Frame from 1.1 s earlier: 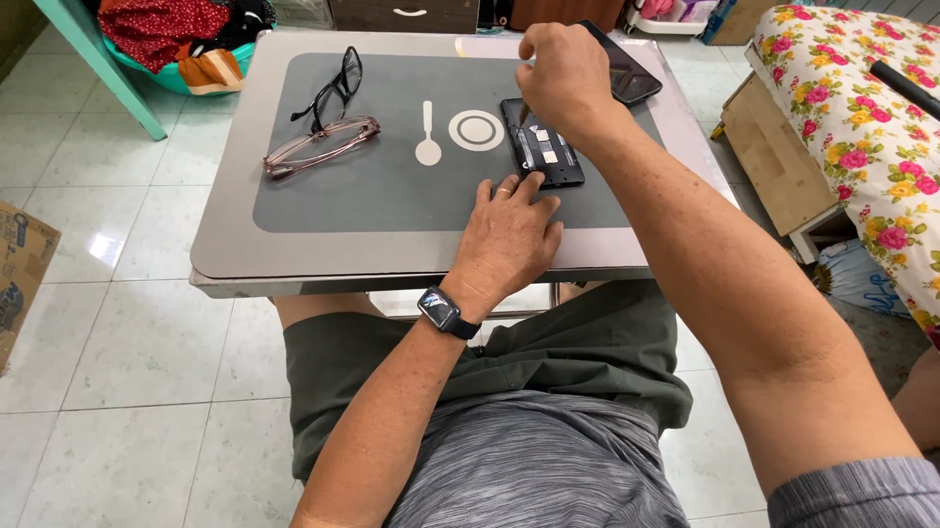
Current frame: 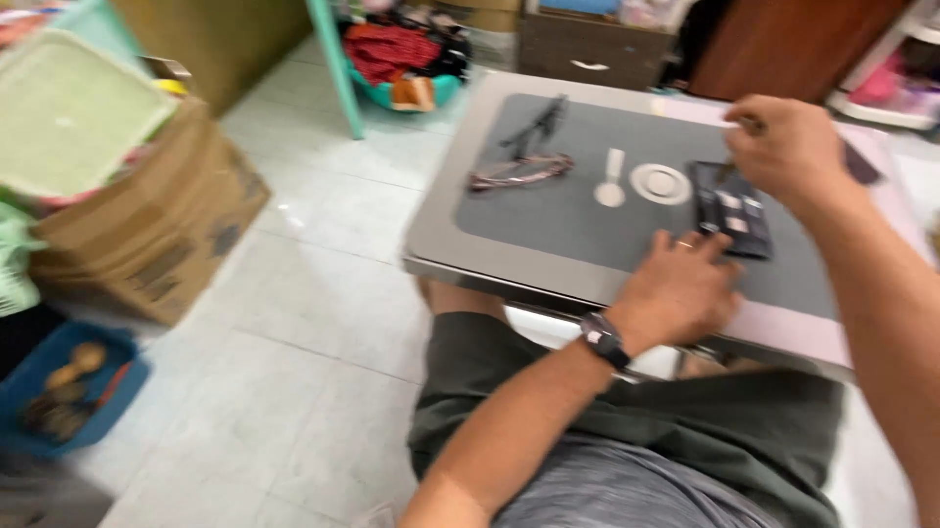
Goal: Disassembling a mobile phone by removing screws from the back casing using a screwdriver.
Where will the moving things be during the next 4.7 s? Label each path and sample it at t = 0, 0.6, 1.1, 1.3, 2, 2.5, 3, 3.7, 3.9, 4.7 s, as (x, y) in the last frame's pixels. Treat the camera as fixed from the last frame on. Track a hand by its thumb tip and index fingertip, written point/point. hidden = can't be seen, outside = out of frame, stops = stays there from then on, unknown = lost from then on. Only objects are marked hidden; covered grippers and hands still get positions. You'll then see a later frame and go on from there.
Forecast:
right hand: (737, 131)/(728, 119) (750, 144)/(730, 115) (743, 131)/(729, 113) (713, 133)/(710, 114) (738, 146)/(700, 123) (742, 147)/(723, 115) (729, 146)/(719, 104) (742, 142)/(713, 109) (731, 134)/(729, 118) (731, 143)/(722, 101)

